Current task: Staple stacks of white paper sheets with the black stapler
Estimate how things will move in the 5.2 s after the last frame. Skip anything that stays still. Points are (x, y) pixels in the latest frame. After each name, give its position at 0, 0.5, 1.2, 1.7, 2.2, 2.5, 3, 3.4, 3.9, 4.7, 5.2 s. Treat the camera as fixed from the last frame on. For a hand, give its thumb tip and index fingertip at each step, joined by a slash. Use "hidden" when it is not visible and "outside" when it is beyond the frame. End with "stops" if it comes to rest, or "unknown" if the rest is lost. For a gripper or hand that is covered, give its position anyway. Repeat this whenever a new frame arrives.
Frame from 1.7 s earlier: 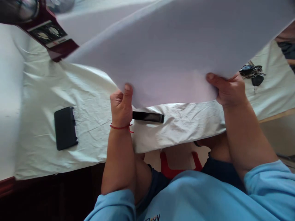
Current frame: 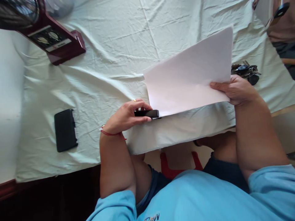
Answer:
stack of white paper sheets: (191, 76) (192, 75) (190, 68) (190, 54) (187, 51) (187, 51) (185, 55) (186, 53) (183, 56) (186, 53) (179, 49)
left hand: (152, 118)/(151, 113) (151, 112)/(150, 111) (155, 115)/(151, 115) (148, 96)/(141, 100) (147, 95)/(138, 102) (140, 86)/(135, 102) (135, 85)/(131, 103) (132, 86)/(130, 100) (131, 86)/(129, 99) (129, 84)/(130, 102) (128, 83)/(127, 97)
right hand: (207, 85)/(208, 82) (207, 85)/(210, 81) (205, 81)/(210, 76) (206, 74)/(216, 69) (204, 72)/(210, 67) (202, 73)/(209, 67) (203, 75)/(209, 69) (202, 76)/(209, 69) (200, 77)/(205, 70) (201, 75)/(209, 69) (200, 77)/(210, 69)

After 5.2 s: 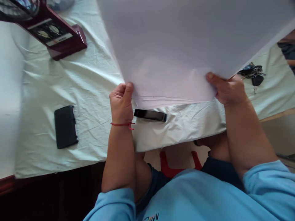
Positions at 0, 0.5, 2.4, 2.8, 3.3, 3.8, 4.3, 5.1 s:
stack of white paper sheets: (184, 46) (179, 60) (186, 47) (186, 46) (188, 66) (195, 74) (199, 76) (199, 76)
left hand: (131, 80)/(129, 94) (135, 86)/(126, 89) (135, 79)/(140, 101) (144, 83)/(138, 102) (150, 93)/(142, 99) (154, 104)/(151, 97) (158, 117)/(157, 112) (156, 113)/(154, 112)

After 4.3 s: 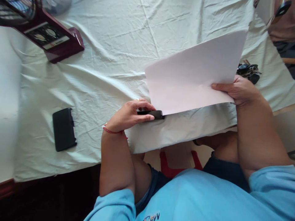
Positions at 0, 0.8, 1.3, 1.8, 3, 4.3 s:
stack of white paper sheets: (196, 76) (196, 76) (194, 62) (186, 57) (185, 56) (173, 72)
left hand: (155, 118)/(155, 113) (154, 114)/(152, 113) (156, 112)/(151, 114) (148, 95)/(138, 102) (138, 83)/(132, 94) (143, 89)/(135, 100)
right hand: (208, 88)/(211, 80) (208, 87)/(211, 81) (205, 80)/(213, 71) (201, 77)/(210, 69) (202, 72)/(210, 68) (191, 73)/(195, 74)

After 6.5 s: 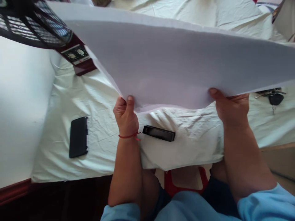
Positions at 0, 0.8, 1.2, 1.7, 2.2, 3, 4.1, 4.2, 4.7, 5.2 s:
stack of white paper sheets: (177, 64) (186, 86) (188, 87) (183, 63) (188, 77) (191, 79) (196, 77) (194, 77) (195, 80) (197, 84)
black stapler: (159, 133) (159, 133) (159, 133) (159, 133) (159, 133) (159, 133) (150, 117) (147, 115) (144, 115) (143, 114)
left hand: (132, 94)/(132, 99) (146, 101)/(140, 100) (147, 103)/(145, 102) (141, 95)/(141, 104) (154, 101)/(149, 109) (151, 105)/(146, 105) (150, 123)/(154, 114) (148, 120)/(150, 111) (144, 120)/(142, 110) (147, 112)/(145, 110)

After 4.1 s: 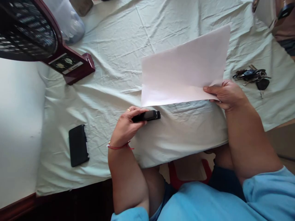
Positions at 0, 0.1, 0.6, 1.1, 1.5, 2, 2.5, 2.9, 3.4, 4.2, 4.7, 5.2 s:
stack of white paper sheets: (185, 71) (184, 72) (185, 75) (188, 78) (187, 77) (190, 69) (185, 64) (183, 67) (185, 64) (180, 68) (182, 64) (183, 64)
black stapler: (146, 115) (143, 114) (140, 114) (139, 114) (141, 113) (149, 124) stops
left hand: (147, 121)/(150, 112) (144, 119)/(146, 110) (141, 120)/(138, 110) (143, 112)/(141, 110) (144, 111)/(143, 112) (148, 114)/(147, 120) (149, 107)/(141, 111) (144, 101)/(138, 112) (138, 98)/(136, 112) (133, 98)/(132, 109) (143, 101)/(135, 108) (134, 97)/(133, 114)
right hand: (200, 90)/(207, 88) (200, 90)/(206, 88) (200, 92)/(206, 90) (204, 92)/(208, 89) (203, 92)/(207, 90) (206, 86)/(211, 80) (201, 86)/(207, 79) (203, 78)/(207, 77) (203, 77)/(209, 75) (199, 80)/(204, 81) (203, 78)/(207, 78) (202, 78)/(206, 77)

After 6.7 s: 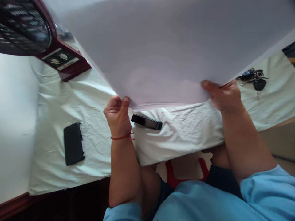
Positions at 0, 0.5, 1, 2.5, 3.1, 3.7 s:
stack of white paper sheets: (171, 49) (170, 80) (174, 112) (171, 80) (171, 70) (180, 62)
left hand: (130, 96)/(126, 100) (132, 101)/(127, 103) (122, 99)/(124, 93) (130, 98)/(126, 101) (131, 94)/(129, 108) (138, 95)/(136, 106)
right hand: (201, 84)/(200, 79) (196, 91)/(202, 83) (197, 90)/(193, 87) (192, 91)/(195, 82) (194, 85)/(198, 82) (198, 81)/(203, 76)

